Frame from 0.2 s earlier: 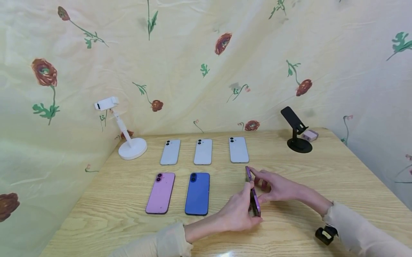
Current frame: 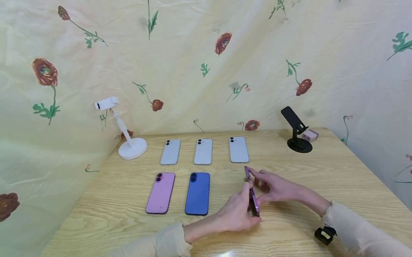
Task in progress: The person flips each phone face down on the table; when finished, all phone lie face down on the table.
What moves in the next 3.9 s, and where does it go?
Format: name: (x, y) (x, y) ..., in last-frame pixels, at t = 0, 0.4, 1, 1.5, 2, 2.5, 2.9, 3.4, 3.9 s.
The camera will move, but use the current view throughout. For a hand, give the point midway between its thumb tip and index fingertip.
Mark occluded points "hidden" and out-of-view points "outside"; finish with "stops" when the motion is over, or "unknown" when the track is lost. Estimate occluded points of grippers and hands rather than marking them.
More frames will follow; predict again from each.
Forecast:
pink phone: (252, 191) (250, 192) (249, 193) (248, 194) (246, 194) stops
left hand: (264, 201) (262, 201) (259, 201) (257, 201) (252, 203) (246, 206) stops
right hand: (257, 185) (255, 186) (255, 189) (256, 189) (255, 191) stops

